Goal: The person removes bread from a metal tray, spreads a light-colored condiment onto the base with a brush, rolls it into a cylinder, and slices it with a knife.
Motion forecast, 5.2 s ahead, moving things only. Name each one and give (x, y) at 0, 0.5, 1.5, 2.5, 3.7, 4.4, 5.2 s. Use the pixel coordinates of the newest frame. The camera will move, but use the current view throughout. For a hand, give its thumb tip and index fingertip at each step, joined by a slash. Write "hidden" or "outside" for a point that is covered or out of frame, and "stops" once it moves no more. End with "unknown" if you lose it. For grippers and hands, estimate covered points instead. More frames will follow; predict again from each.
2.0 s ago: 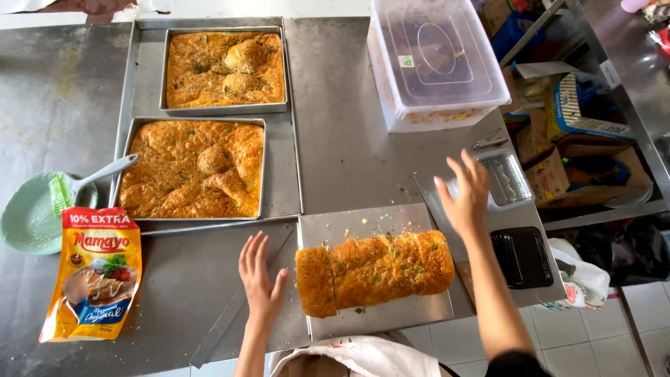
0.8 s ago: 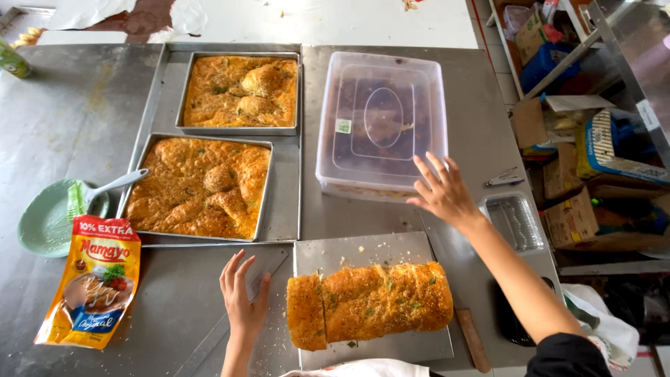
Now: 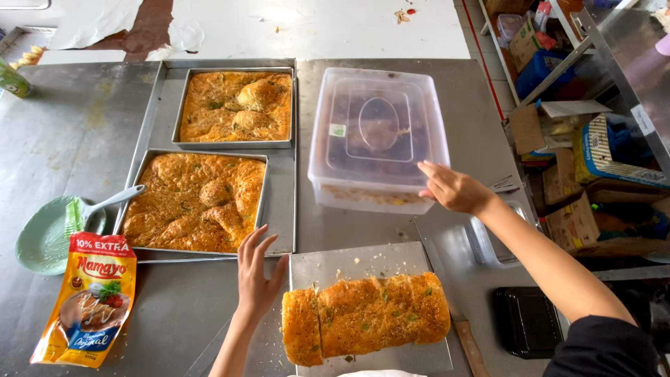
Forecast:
clear plastic tub of meat floss: (377, 147) (366, 137) (371, 140) (365, 122) (385, 136) stops
translucent plastic lid: (378, 126) (368, 122) (487, 23) (451, 161) (469, 154) stops
larger metal pan of baked bread: (195, 203) (195, 203) (195, 203) (195, 203) (203, 201) (223, 217) (198, 319)
left hand: (285, 255)/(274, 235) (314, 215)/(306, 196) (306, 166)/(284, 157) (312, 127)/(308, 137) (186, 284)/(170, 285) (133, 303)/(152, 285) outside
right hand: (420, 193)/(437, 181) (409, 209)/(420, 185) (634, 32)/(603, 22) (395, 211)/(397, 202) (273, 206)/(279, 208) (298, 217)/(299, 220) (267, 327)/(270, 327)

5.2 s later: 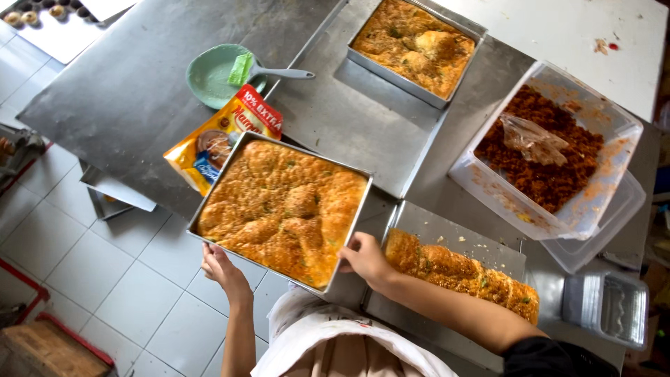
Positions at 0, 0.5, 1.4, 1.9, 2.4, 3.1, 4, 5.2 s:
larger metal pan of baked bread: (283, 212) (265, 208) (313, 201) stops
smaller metal pan of baked bread: (415, 48) (415, 48) (395, 47) (395, 32) (392, 43) (228, 206) (241, 195) (241, 195)
bread roll slice: (402, 251) (402, 251) (402, 251) (402, 251) (402, 251) (402, 251) (404, 261) (382, 148)
bread roll slice: (433, 266) (433, 266) (433, 266) (433, 266) (433, 266) (433, 266) (425, 270) (426, 163)
left hand: (218, 248)/(207, 245) (241, 221)/(197, 226) (367, 66)/(358, 80) (372, 46)/(359, 66) (352, 66)/(353, 72) (153, 210)/(161, 210) (391, 297)/(416, 229) (373, 178)/(390, 117)
right hand: (339, 251)/(342, 252) (391, 228)/(380, 215) (565, 320)/(561, 310) (575, 321)/(570, 310) (585, 298)/(580, 288) (553, 281)/(549, 272) (425, 297)/(430, 234) (411, 197)/(430, 135)

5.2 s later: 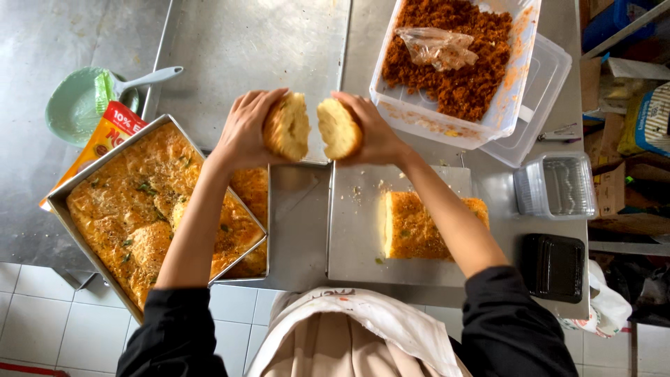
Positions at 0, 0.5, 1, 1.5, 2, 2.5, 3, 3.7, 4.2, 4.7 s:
bread roll slice: (339, 129) (312, 132) stops
bread roll slice: (401, 224) (401, 224) (401, 224) (409, 230) (398, 212) (268, 130) (171, 69) (204, 132) stops
bread roll slice: (432, 230) (432, 230) (432, 230) (434, 232) (430, 217) (380, 166) (238, 114) (236, 131) stops
bread roll end slice: (474, 218) (474, 218) (474, 218) (474, 218) (474, 218) (474, 218) (474, 218) (474, 218) (440, 222) (390, 183)
left hand: (289, 162)/(282, 90) (291, 154)/(298, 99) (327, 181)/(325, 117) (399, 258)/(418, 195) (389, 247)/(409, 176) (286, 172)/(232, 78) (185, 104)/(153, 20) (234, 144)/(233, 67) (256, 147)/(238, 66) (101, 310)/(19, 283)
right hand: (335, 168)/(333, 96) (312, 164)/(311, 107) (370, 189)/(362, 125) (427, 262)/(433, 198) (429, 251)/(432, 187) (375, 207)/(383, 124) (238, 143)/(233, 86) (396, 216)/(411, 153) (441, 263)/(422, 193) (387, 215)/(391, 131)

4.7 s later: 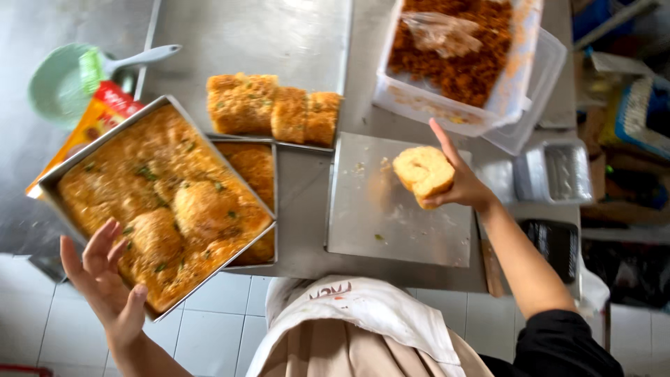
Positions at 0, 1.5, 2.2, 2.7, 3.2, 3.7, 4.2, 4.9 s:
smaller metal pan of baked bread: (159, 206) (153, 217) (276, 254) stops
empty metal baking pan: (400, 199) (400, 199) (408, 215) (411, 221) (222, 131) (199, 125) (215, 107) outside
long steel ruler: (310, 190) (310, 190) (310, 190) (310, 190) (308, 194) (305, 198) (345, 194) (438, 31)
bread roll end slice: (424, 175) (211, 90) stops
left hand: (143, 277)/(63, 244) (125, 250)/(129, 262) (353, 227)/(335, 206) (326, 212)/(341, 214) (153, 189)/(175, 169) (132, 189)/(147, 164) (158, 160)/(167, 136) outside/(342, 8)
right hand: (423, 205)/(434, 122) (231, 161)/(253, 181) (472, 244)/(475, 246) (496, 248)/(491, 246) (370, 153)/(363, 150) (316, 201)/(319, 182) (387, 196)/(389, 180) (444, 98)/(463, 60)

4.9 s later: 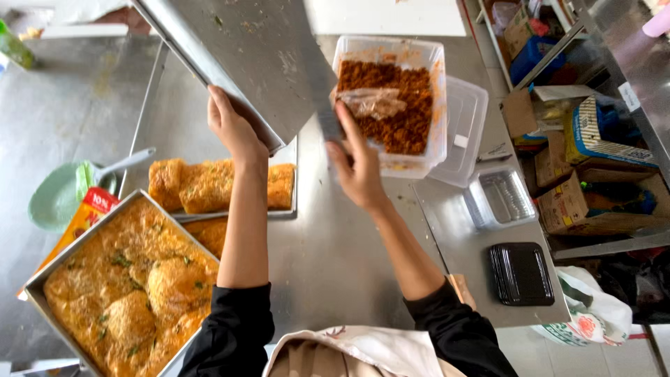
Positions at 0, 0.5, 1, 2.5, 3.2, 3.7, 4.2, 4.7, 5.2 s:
smaller metal pan of baked bread: (126, 288) (126, 288) (126, 288) (126, 288) (126, 288) (126, 288) (36, 294) (117, 256) (328, 241)
empty metal baking pan: (241, 58) (307, 41) (322, 43) outside outside outside (32, 262) stops
long steel ruler: (322, 89) (331, 38) (322, 35) (426, 127) (376, 142) (393, 157) (381, 169) (409, 213) (512, 195)
left hand: (213, 86)/(238, 93) (261, 75)/(282, 81) (277, 76)/(296, 89) outside (8, 318)/outside (24, 318)/outside (79, 336)/(82, 345) (81, 365)/(68, 365) (264, 278)/(255, 266)
right hand: (330, 138)/(336, 106) (340, 116)/(349, 91) (326, 120)/(335, 93) (424, 153)/(436, 136) (395, 177)/(406, 157) (411, 192)/(420, 175) (386, 227)/(403, 215) (451, 246)/(439, 226) (528, 198)/(528, 181)

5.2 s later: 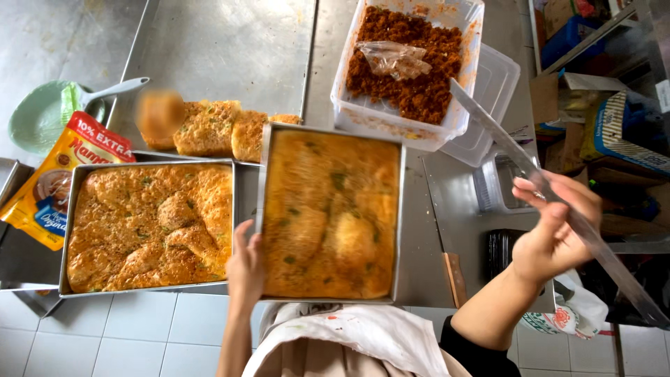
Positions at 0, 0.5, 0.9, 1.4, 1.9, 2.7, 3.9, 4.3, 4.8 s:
smaller metal pan of baked bread: (331, 215) (352, 226) (351, 227) (349, 229) (350, 226) (349, 226) (350, 220) (347, 214) (352, 209)
long steel ruler: (550, 194) (359, 121) (314, 121) (351, 150) (416, 139) (450, 122) (501, 269) (344, 83) (307, 149)
left hand: (257, 240)/(250, 226) (299, 234)/(283, 240) (297, 195)/(294, 184) (296, 197)/(295, 187) (297, 195)/(295, 184) (294, 197)/(293, 188) (290, 198)/(284, 182) (313, 301)/(277, 233) (309, 284)/(277, 225)
right hand: (557, 199)/(559, 180) (355, 117)/(348, 119) (306, 144)/(303, 143) (338, 147)/(333, 150) (387, 157)/(381, 158) (420, 155)/(418, 155) (426, 259)/(424, 258) (304, 131)/(304, 134) (299, 155)/(301, 167)

